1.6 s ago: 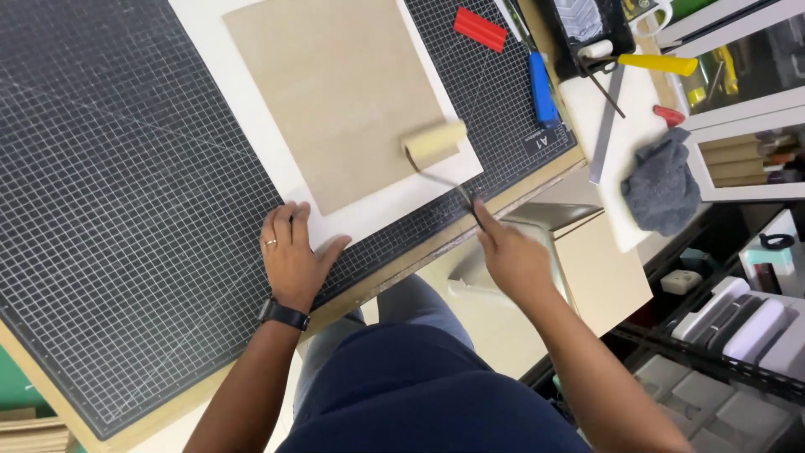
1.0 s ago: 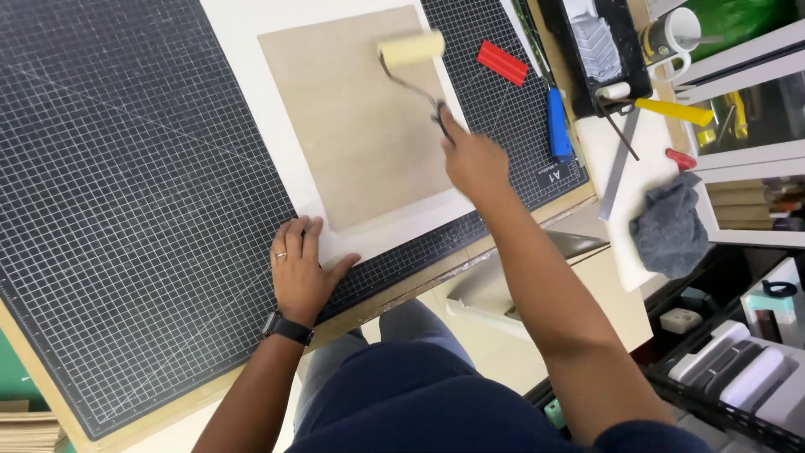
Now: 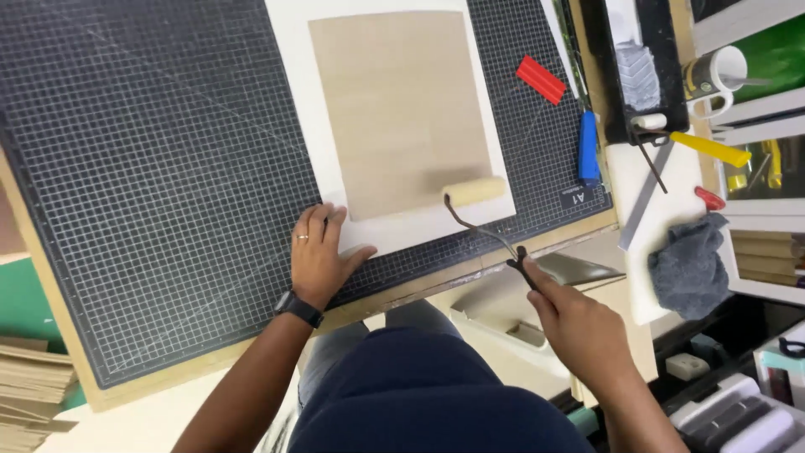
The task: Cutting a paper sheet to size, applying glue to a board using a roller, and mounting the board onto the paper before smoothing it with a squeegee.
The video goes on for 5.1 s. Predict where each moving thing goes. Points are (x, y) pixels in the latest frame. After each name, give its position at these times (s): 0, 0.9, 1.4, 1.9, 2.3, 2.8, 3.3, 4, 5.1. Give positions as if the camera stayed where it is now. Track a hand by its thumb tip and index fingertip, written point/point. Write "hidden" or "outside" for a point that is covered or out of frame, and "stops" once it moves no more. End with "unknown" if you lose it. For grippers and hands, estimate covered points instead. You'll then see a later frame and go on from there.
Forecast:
cream paint roller with black handle: (485, 232) (380, 209) (460, 235) (467, 179) (521, 166) (442, 151) (473, 216) (640, 113) (639, 101)
brown rectangular board: (402, 113) (402, 113) (402, 113) (402, 113) (402, 113) (402, 113) (402, 113) (402, 113) (477, 114)
left hand: (373, 248)/(342, 210) (315, 230)/(306, 208) (320, 232)/(316, 207) (321, 227)/(310, 203) (325, 226)/(317, 205) (327, 224)/(321, 206) (332, 222)/(323, 199) (363, 225)/(334, 196) (356, 211)/(356, 159)
right hand: (530, 299)/(524, 261) (386, 274)/(390, 237) (526, 296)/(506, 261) (534, 178)/(509, 167) (594, 168)/(570, 158) (501, 184)/(486, 163) (539, 253)/(525, 229) (649, 144)/(659, 128) (662, 131)/(598, 120)

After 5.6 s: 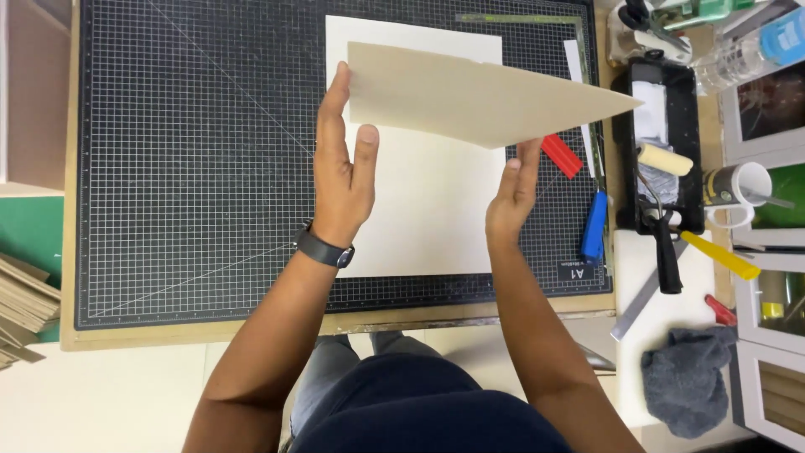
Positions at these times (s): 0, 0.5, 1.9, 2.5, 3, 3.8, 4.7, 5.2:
brown rectangular board: (463, 96) (464, 69) (418, 148) stops
left hand: (366, 130)/(339, 73) (360, 111)/(352, 69) (342, 160)/(342, 148) (342, 163)/(342, 149) (342, 167)/(343, 149) (342, 171)/(342, 151) (346, 174)/(342, 149) (389, 132)/(402, 93)
right hand: (516, 163)/(545, 135) (524, 136)/(545, 113) (486, 177)/(492, 162) (486, 178)/(491, 164) (486, 178)/(491, 163) (487, 181)/(491, 165) (483, 183)/(489, 166) (475, 184)/(492, 165)

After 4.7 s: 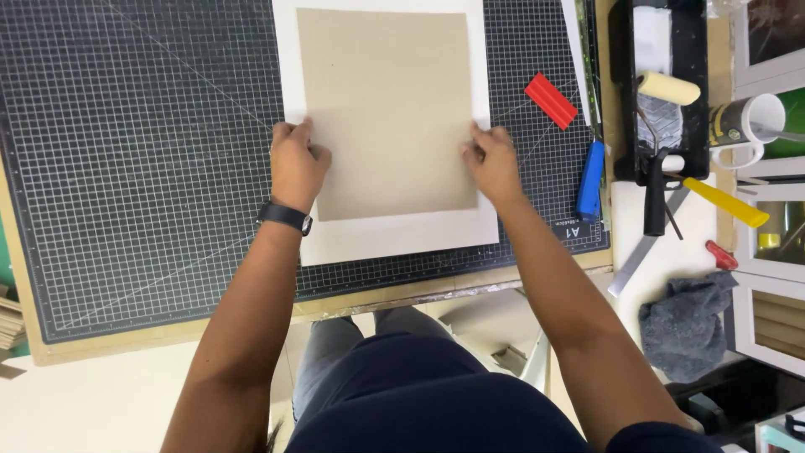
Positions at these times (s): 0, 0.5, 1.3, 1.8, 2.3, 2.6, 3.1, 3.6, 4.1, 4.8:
brown rectangular board: (391, 116) (390, 116) (389, 111) (389, 111) (389, 111) (387, 119) (357, 154) hidden hidden hidden
large white paper sheet: (389, 116) (389, 116) (389, 116) (389, 116) (389, 116) (387, 118) (359, 152) (361, 110) stops
red plastic squeegee: (551, 101) (551, 101) (551, 101) (551, 101) (551, 101) (551, 101) (551, 101) (551, 101) (542, 96) (440, 10)
left hand: (315, 150)/(307, 122) (358, 96)/(367, 48) (362, 56)/(340, 7) (372, 172)/(352, 124) (343, 172)/(316, 132) (286, 157)/(286, 150) (339, 162)/(333, 100) (395, 167)/(385, 116) (453, 198)/(458, 154) (398, 166)/(395, 121)
right hand: (467, 145)/(473, 125) (459, 147)/(476, 124) (402, 46)/outside (401, 50)/(439, 1) (412, 175)/(444, 130) (375, 167)/(401, 128) (352, 154)/(356, 115) (493, 162)/(496, 155) (536, 106)/(558, 87) (448, 26)/outside

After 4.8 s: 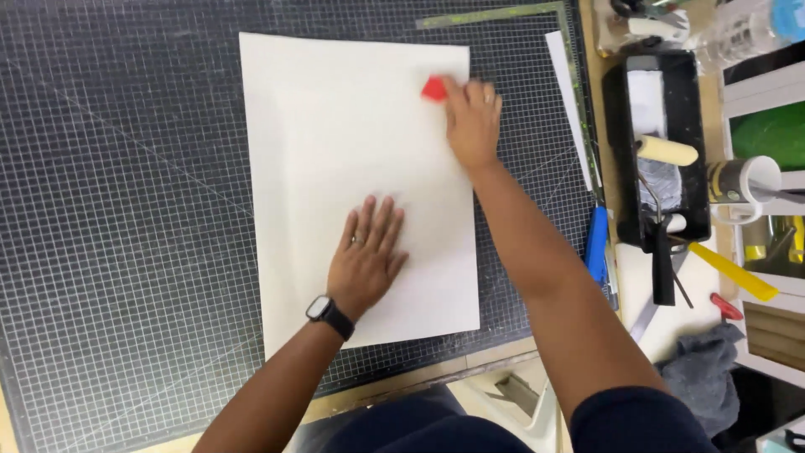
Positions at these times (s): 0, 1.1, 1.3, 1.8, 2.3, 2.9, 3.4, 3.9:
red plastic squeegee: (440, 91) (325, 72) (313, 154) (291, 103) (294, 245) (401, 248) (440, 110) (439, 100)
left hand: (407, 254)/(401, 210) (319, 261)/(293, 220) (322, 263)/(299, 223) (312, 283)/(289, 242) (319, 328)/(275, 270) (347, 266)/(329, 219) (382, 203)/(373, 163) (380, 208)/(376, 169)
right hand: (449, 104)/(445, 81) (339, 86)/(330, 58) (329, 150)/(322, 133) (304, 117)/(295, 88) (304, 255)/(296, 230) (400, 261)/(404, 233) (447, 129)/(449, 102) (433, 118)/(448, 85)

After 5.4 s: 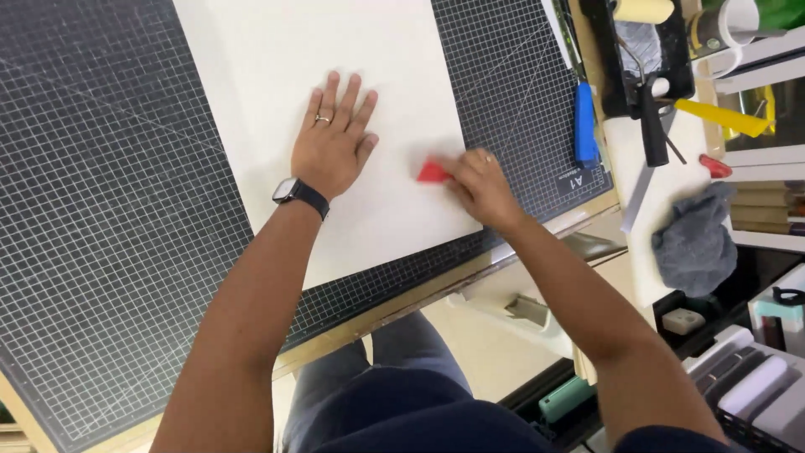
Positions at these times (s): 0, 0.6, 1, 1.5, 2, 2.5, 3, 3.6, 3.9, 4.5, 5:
red plastic squeegee: (435, 172) (449, 164) (462, 141) (451, 114) (423, 17) (422, 39) (426, 95) (430, 156) (436, 169) (322, 214) (289, 230)
left hand: (375, 131)/(375, 88) (401, 106)/(387, 59) (408, 90)/(391, 40) (410, 89)/(392, 38) (405, 90)/(387, 42) (401, 86)/(379, 36) (392, 81)/(369, 33) (393, 90)/(390, 48) (394, 92)/(392, 51) (362, 132)/(363, 87) (333, 138)/(335, 91)
right hand: (448, 176)/(434, 155) (456, 176)/(472, 146) (460, 157)/(481, 131) (449, 124)/(470, 98) (421, 34)/outside (431, 51)/(431, 9) unknown

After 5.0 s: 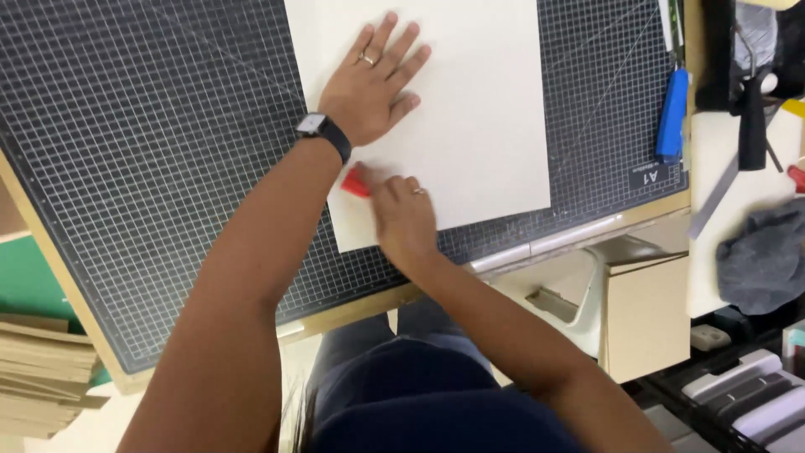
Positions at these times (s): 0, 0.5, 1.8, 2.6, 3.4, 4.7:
large white paper sheet: (425, 78) (425, 78) (425, 78) (417, 47) (338, 135) (334, 140)
red plastic squeegee: (358, 185) (363, 169) (581, 140) outside (494, 187) (481, 210)
left hand: (420, 93)/(429, 42) (418, 96)/(428, 46) (422, 93)/(435, 45) (447, 97)/(425, 42) (339, 70)/(318, 17) (427, 93)/(414, 48)
right hand: (387, 184)/(375, 167) (387, 181)/(365, 160) (585, 145)/(582, 133) outside (497, 195)/(494, 150) (492, 209)/(478, 197)

